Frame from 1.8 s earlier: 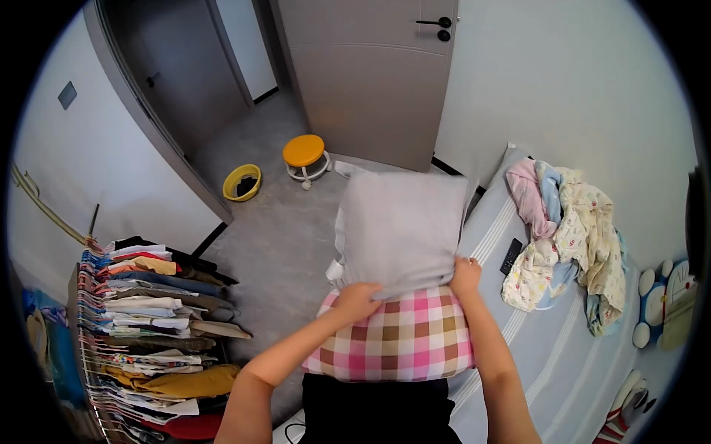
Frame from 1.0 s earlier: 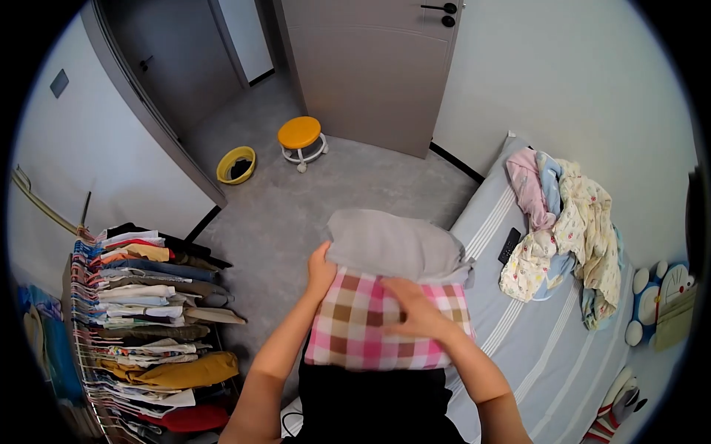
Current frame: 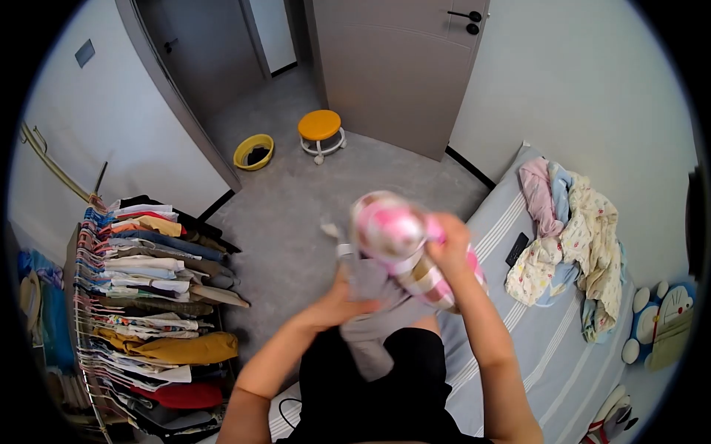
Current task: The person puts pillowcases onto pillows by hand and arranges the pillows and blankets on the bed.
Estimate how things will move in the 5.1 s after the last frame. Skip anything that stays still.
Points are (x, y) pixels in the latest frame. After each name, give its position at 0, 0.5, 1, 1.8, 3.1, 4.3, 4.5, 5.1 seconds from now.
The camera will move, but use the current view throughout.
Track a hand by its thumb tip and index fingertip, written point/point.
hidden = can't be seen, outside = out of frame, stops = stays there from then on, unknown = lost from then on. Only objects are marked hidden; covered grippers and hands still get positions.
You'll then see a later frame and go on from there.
pink and brown checked pillow: (409, 244) (396, 283) (392, 258) (404, 297) (402, 298) (400, 265) (401, 265) (425, 291)
grey and cream pillowcase: (375, 307) (390, 237) (390, 298) (412, 246) (395, 249) (394, 297) (395, 298) (379, 270)
left hand: (375, 302)/(375, 290) (383, 324)/(390, 288) (365, 256)/(358, 243) (406, 300)/(399, 293) (334, 273)/(330, 276) (368, 300)/(362, 285) (370, 312)/(362, 305) (377, 283)/(364, 287)
right hand: (430, 235)/(428, 219) (387, 324)/(375, 310) (451, 274)/(452, 277) (432, 277)/(441, 261) (383, 329)/(360, 304) (400, 254)/(393, 242) (402, 255)/(395, 241) (378, 303)/(369, 295)

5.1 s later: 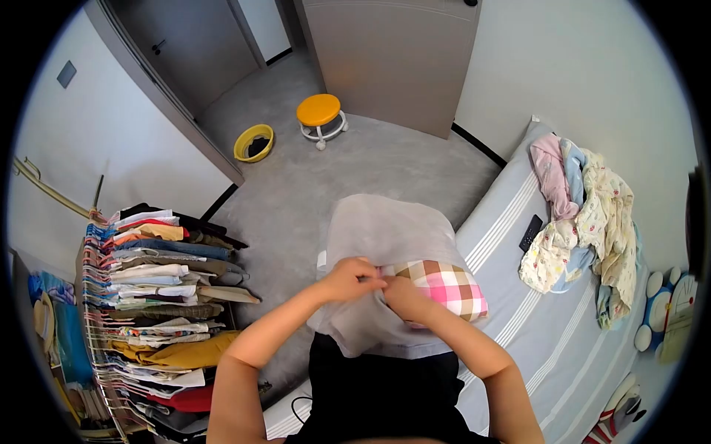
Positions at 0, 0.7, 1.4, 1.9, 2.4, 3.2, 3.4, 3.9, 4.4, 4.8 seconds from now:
pink and brown checked pillow: (433, 287) (395, 270) (385, 255) (426, 281) (382, 250) hidden hidden hidden hidden hidden
grey and cream pillowcase: (383, 266) (388, 283) (384, 275) (389, 281) (393, 278) (403, 267) (402, 266) (379, 243) (463, 77) (551, 331)
left hand: (381, 282)/(368, 287) (420, 336)/(403, 328) (438, 319)/(433, 313) (386, 262)/(376, 259) (367, 258)/(368, 251) (358, 245)/(367, 242) (361, 241)/(365, 240) (355, 195)/(344, 206) (477, 119)/(484, 106) (478, 408)/(516, 400)
right hand: (384, 301)/(375, 293) (434, 296)/(438, 270) (433, 263)/(409, 265) (435, 308)/(448, 312) (466, 261)/(463, 251) (459, 269)/(459, 270) (418, 216)/(419, 212) (403, 215)/(404, 220) (489, 133)/(491, 141) (474, 406)/(471, 388)

